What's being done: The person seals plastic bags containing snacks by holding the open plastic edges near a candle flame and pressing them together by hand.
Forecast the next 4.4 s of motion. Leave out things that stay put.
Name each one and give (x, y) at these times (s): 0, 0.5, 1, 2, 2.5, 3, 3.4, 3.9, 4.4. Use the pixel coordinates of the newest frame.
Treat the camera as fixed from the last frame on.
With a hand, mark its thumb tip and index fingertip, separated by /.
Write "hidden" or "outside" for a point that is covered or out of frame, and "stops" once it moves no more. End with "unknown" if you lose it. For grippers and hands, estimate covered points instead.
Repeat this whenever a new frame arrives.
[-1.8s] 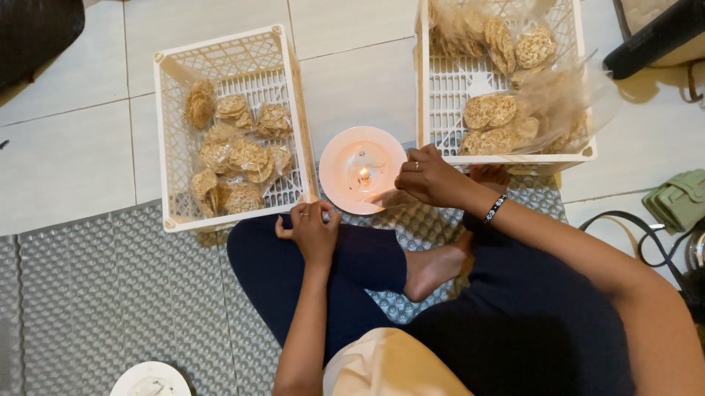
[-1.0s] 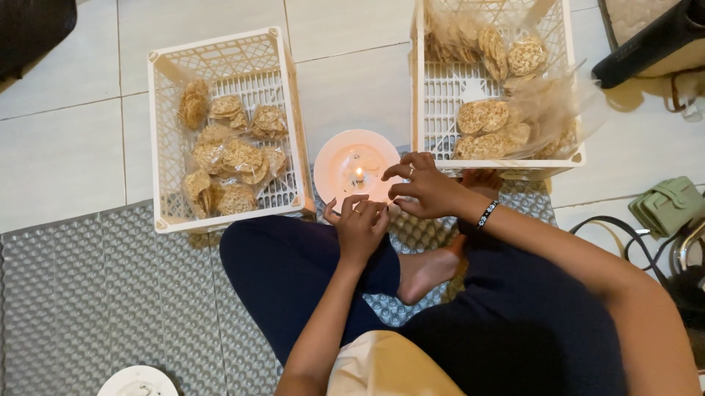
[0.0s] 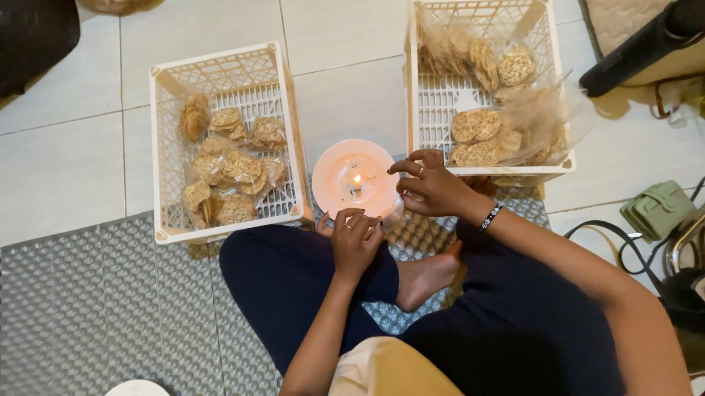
small clear plastic bag of snacks: (393, 219) (391, 198) (404, 207) (390, 268) (379, 267) (374, 258) (386, 261) (392, 264) (397, 254)
left hand: (379, 222)/(380, 224) (389, 191)/(390, 184) (395, 193)/(393, 196) (364, 238)/(363, 238) (362, 242)/(357, 245) (352, 253)/(348, 257) (380, 257)/(365, 260) (382, 259)/(375, 258) (384, 259)/(376, 259)
right hand: (401, 196)/(401, 190) (400, 196)/(409, 188) (412, 205)/(429, 194) (392, 230)/(393, 225) (377, 244)/(379, 236) (430, 210)/(429, 208) (396, 243)/(389, 234) (400, 249)/(412, 245) (418, 234)/(406, 223)

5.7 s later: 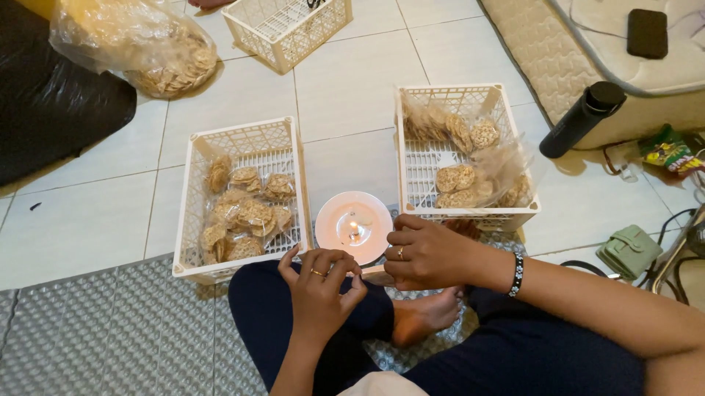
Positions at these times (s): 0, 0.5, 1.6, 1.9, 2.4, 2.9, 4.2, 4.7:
small clear plastic bag of snacks: (378, 276) (374, 280) (355, 282) (350, 291) (351, 281) (357, 277) (355, 257) (347, 255)
left hand: (355, 273)/(353, 273) (336, 268)/(334, 267) (343, 275)/(340, 274) (336, 281)/(336, 278) (336, 282)/(336, 276) (346, 280)/(339, 272) (328, 267)/(339, 265) (330, 264)/(330, 255)
right hand: (392, 278)/(396, 266) (391, 275)/(395, 263) (365, 264)/(376, 256) (366, 255)/(375, 248) (370, 272)/(347, 236) (362, 264)/(358, 261) (381, 224)/(368, 229) (370, 232)/(364, 228)

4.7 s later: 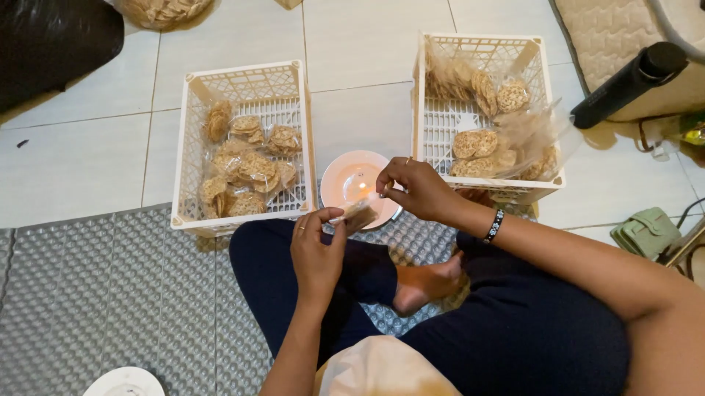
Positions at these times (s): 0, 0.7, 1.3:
small clear plastic bag of snacks: (359, 216) (366, 198) (386, 229)
left hand: (341, 224)/(341, 216) (351, 221)/(338, 206) (365, 229)/(365, 227)
right hand: (385, 192)/(379, 188) (384, 184)/(381, 183) (408, 209)/(400, 195)

